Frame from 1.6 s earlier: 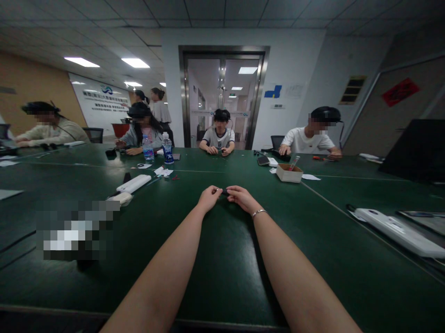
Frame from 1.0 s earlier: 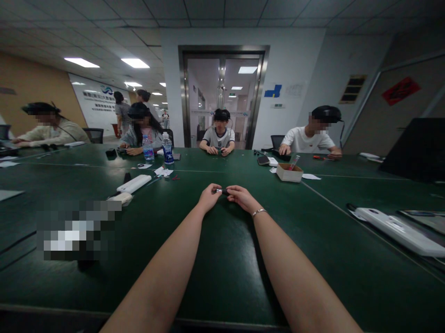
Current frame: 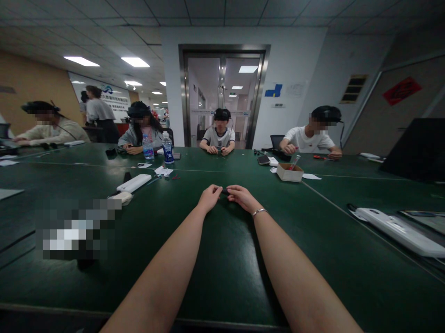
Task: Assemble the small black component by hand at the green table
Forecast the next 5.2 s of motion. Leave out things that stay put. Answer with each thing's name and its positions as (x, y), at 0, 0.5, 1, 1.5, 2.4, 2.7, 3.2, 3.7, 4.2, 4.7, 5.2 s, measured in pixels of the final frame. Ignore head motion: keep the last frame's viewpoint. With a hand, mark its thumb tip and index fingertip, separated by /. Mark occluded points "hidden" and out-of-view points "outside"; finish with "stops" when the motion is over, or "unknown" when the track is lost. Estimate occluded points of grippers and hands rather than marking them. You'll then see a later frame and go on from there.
right hand: (227, 191)/(227, 188) (226, 192)/(227, 189) (219, 195)/(221, 189) (226, 185)/(227, 190) (227, 191)/(227, 187) (226, 195)/(227, 188) (226, 191)/(228, 187) (227, 191)/(229, 187) (227, 193)/(228, 188) (227, 189)/(228, 188) (229, 185)/(230, 190)

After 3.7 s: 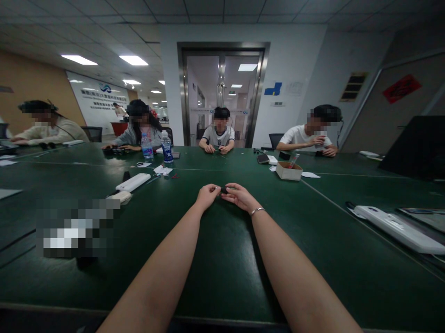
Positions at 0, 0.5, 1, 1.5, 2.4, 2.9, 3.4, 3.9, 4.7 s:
right hand: (226, 190)/(227, 186) (226, 191)/(227, 186) (226, 188)/(227, 187) (227, 183)/(229, 189) (225, 190)/(226, 187) (224, 193)/(224, 187) (226, 189)/(226, 187) (226, 190)/(225, 187) (223, 198)/(221, 189)

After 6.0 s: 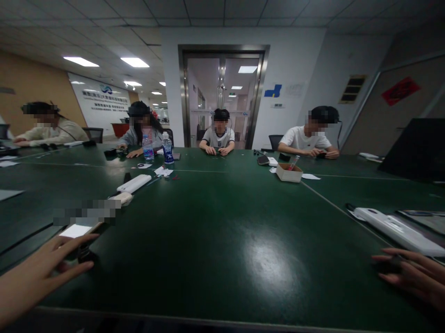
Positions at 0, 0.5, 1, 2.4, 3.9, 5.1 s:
black binder clip: hidden (143, 230) (184, 201) (220, 191) stops

